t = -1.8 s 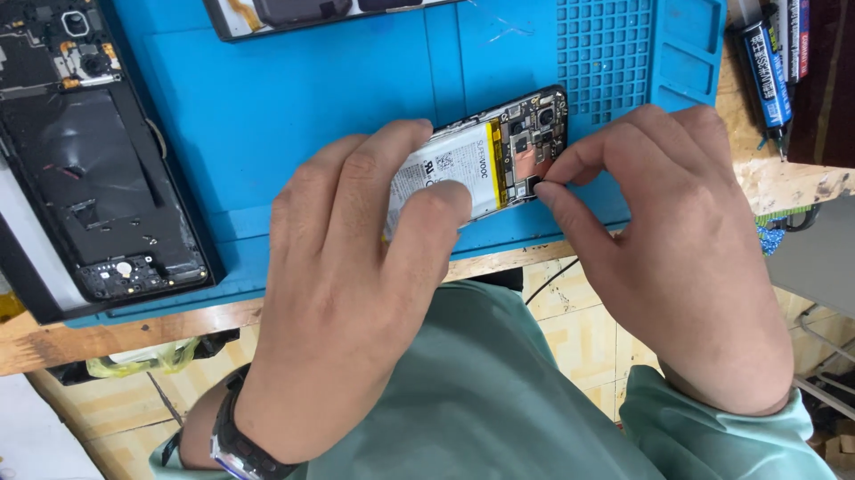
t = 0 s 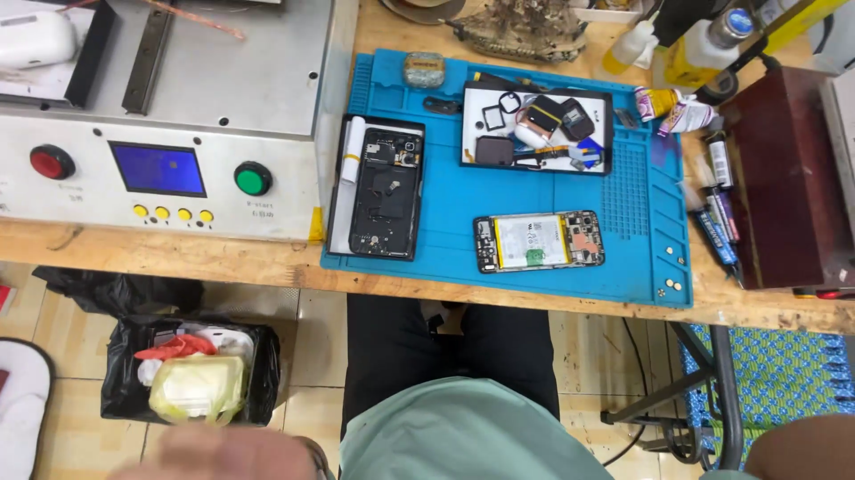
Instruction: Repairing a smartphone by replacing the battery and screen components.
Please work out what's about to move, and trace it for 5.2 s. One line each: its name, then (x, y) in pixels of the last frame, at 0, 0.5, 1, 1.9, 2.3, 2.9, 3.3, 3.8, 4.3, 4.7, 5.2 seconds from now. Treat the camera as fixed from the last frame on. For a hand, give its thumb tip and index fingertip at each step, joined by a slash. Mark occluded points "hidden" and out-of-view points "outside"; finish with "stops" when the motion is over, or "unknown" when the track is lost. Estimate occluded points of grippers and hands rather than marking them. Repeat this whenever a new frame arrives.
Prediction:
patterned earbud charging case: (423, 69) (423, 69) (423, 69) (451, 66) (522, 289) (536, 302) (521, 345) (478, 334) (460, 310) (456, 323) (463, 323)
white earbud: hidden hidden hidden (559, 328) (573, 280) (550, 304) (537, 349) (492, 333) (474, 308) hidden hidden
gray earbud: hidden hidden (501, 225) (485, 214) (485, 214) (485, 214) (485, 214) (471, 208) (475, 200) hidden hidden

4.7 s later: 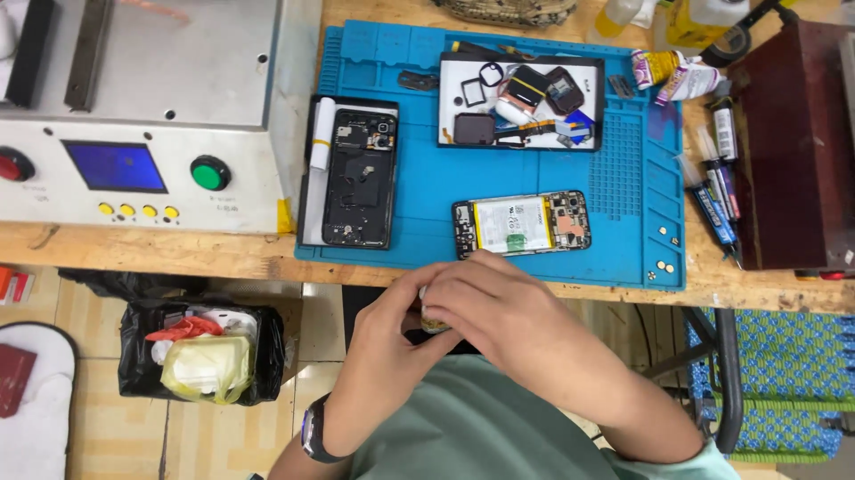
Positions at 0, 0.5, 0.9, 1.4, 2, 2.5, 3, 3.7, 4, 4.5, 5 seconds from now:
opened smartphone with exposed battery: (521, 224) (521, 224) (521, 224) (521, 224) (521, 224) (531, 212) (427, 206) (432, 239) (399, 268) (480, 275) (487, 266)
patterned earbud charging case: (432, 313) (436, 316) (405, 103) (376, 33) (369, 41) stops
white box of screwdrivers: outside outside outside outside outside outside (574, 224) (517, 224) (573, 226) (677, 146) (253, 64)
left hand: (461, 324)/(454, 271) (454, 334)/(461, 275) (446, 124)/(434, 68) (407, 55)/outside (533, 279)/(560, 190) (548, 254)/(540, 188) (389, 232)/(462, 193) (379, 261)/(477, 233) (375, 311)/(454, 225) (477, 308)/(482, 237) (489, 302)/(477, 231)
right hand: (434, 308)/(431, 314) (444, 322)/(444, 304) (588, 324)/(572, 316) outside outside outside (611, 292)/(610, 204) (546, 277)/(538, 224) (610, 291)/(627, 231) (688, 235)/(738, 146) (255, 153)/(231, 49)

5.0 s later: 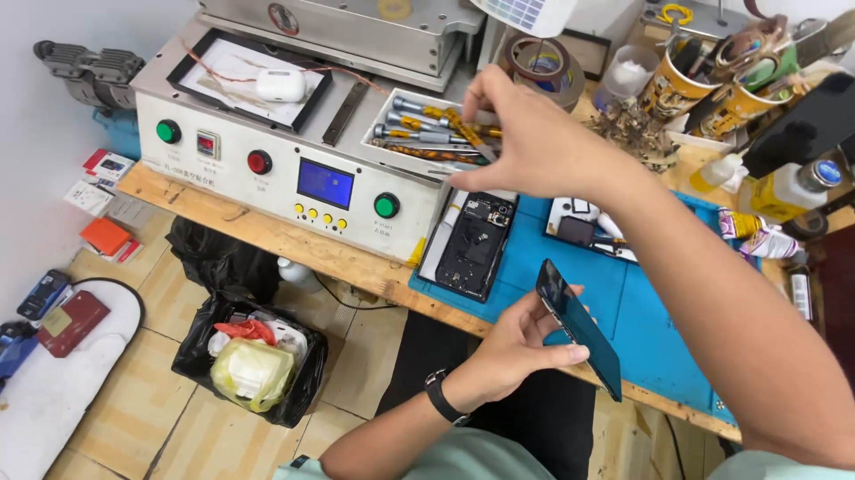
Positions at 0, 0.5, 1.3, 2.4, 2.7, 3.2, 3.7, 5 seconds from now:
opened smartphone with exposed battery: (578, 328) (565, 328) (564, 323) (635, 322) (660, 318) (613, 326) (609, 320) (609, 320)
white box of screwdrivers: (434, 136) (385, 126) (399, 130) stops
thin amber tape roll: (537, 60) (537, 60) (537, 60) (537, 60) (537, 60) (537, 60) (537, 60) outside
left hand: (580, 355)/(577, 297) (575, 362)/(569, 322) (589, 352)/(565, 284) (647, 358)/(620, 282) (647, 362)/(625, 281) (571, 467)/(552, 470) (501, 403)/(496, 396) (546, 366)/(545, 325)
right hand: (457, 187)/(471, 124) (443, 184)/(472, 132) outside (668, 364)/(645, 298) (706, 361)/(656, 323) (646, 318)/(616, 301) (594, 189)/(616, 213) outside

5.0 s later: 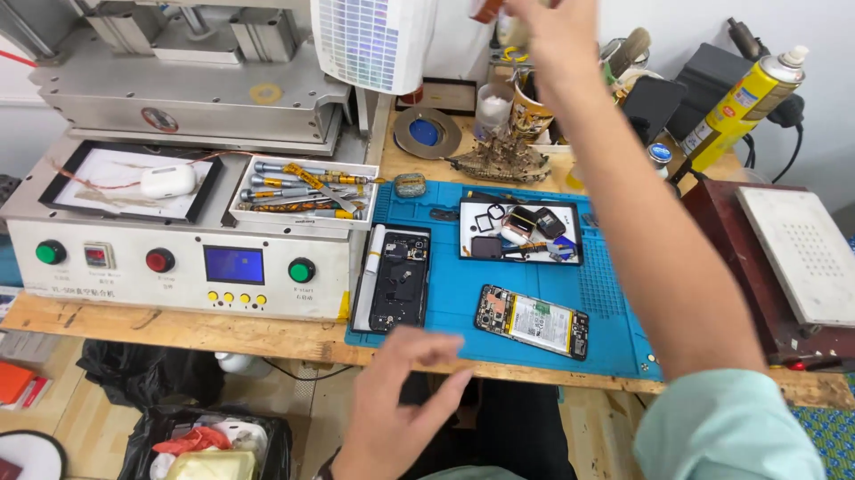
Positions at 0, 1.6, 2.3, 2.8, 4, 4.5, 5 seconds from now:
thin amber tape roll: (489, 9) (449, 371) (524, 398) (529, 384) (556, 367) (556, 360) (560, 359)
left hand: (473, 378)/(462, 341) (425, 388)/(452, 401) (503, 413)/(533, 421) (517, 400)/(531, 415) (521, 381)/(523, 386) (528, 377)/(537, 371) (534, 381)/(528, 357)

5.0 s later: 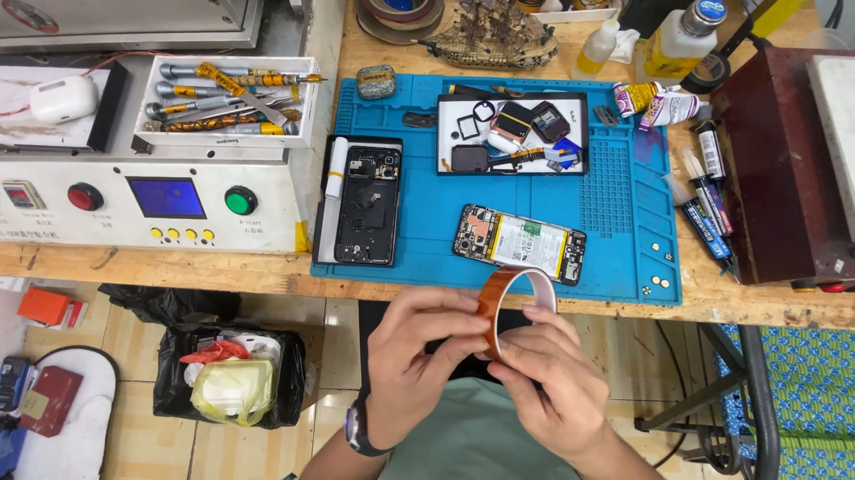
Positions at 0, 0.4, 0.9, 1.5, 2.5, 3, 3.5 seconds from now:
thin amber tape roll: (517, 311) (513, 324) (496, 334) (499, 370) (394, 359) (418, 423) (400, 404)
left hand: (478, 341)/(472, 315) (474, 346)/(479, 343) (467, 339)/(459, 304) (459, 354)/(456, 350) (351, 347)/(356, 343) (410, 386)/(412, 376) (369, 373)/(374, 392)
right hand: (493, 366)/(497, 350) (487, 381)/(494, 365) (474, 379)/(477, 352) (479, 415)/(484, 394) (430, 390)/(423, 355) unknown

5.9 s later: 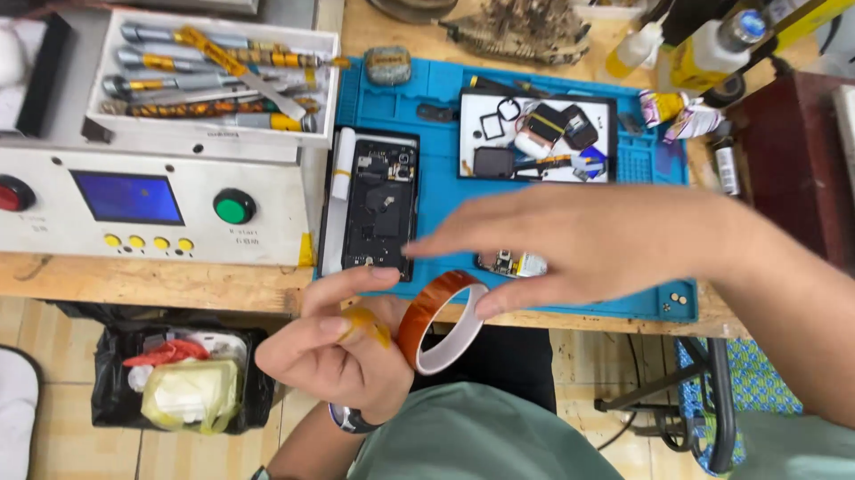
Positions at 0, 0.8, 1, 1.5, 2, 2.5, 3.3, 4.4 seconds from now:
small strip of amber tape: (365, 327) (449, 306) (487, 286) (511, 252) (510, 247) (521, 253) (503, 247) (494, 243)
left hand: (346, 322)/(336, 325) (430, 322)/(423, 309) (465, 293)/(463, 287) (498, 247)/(496, 253) (496, 240)/(492, 251) (508, 243)/(504, 249) (491, 235)/(489, 245) (474, 280)/(487, 238)

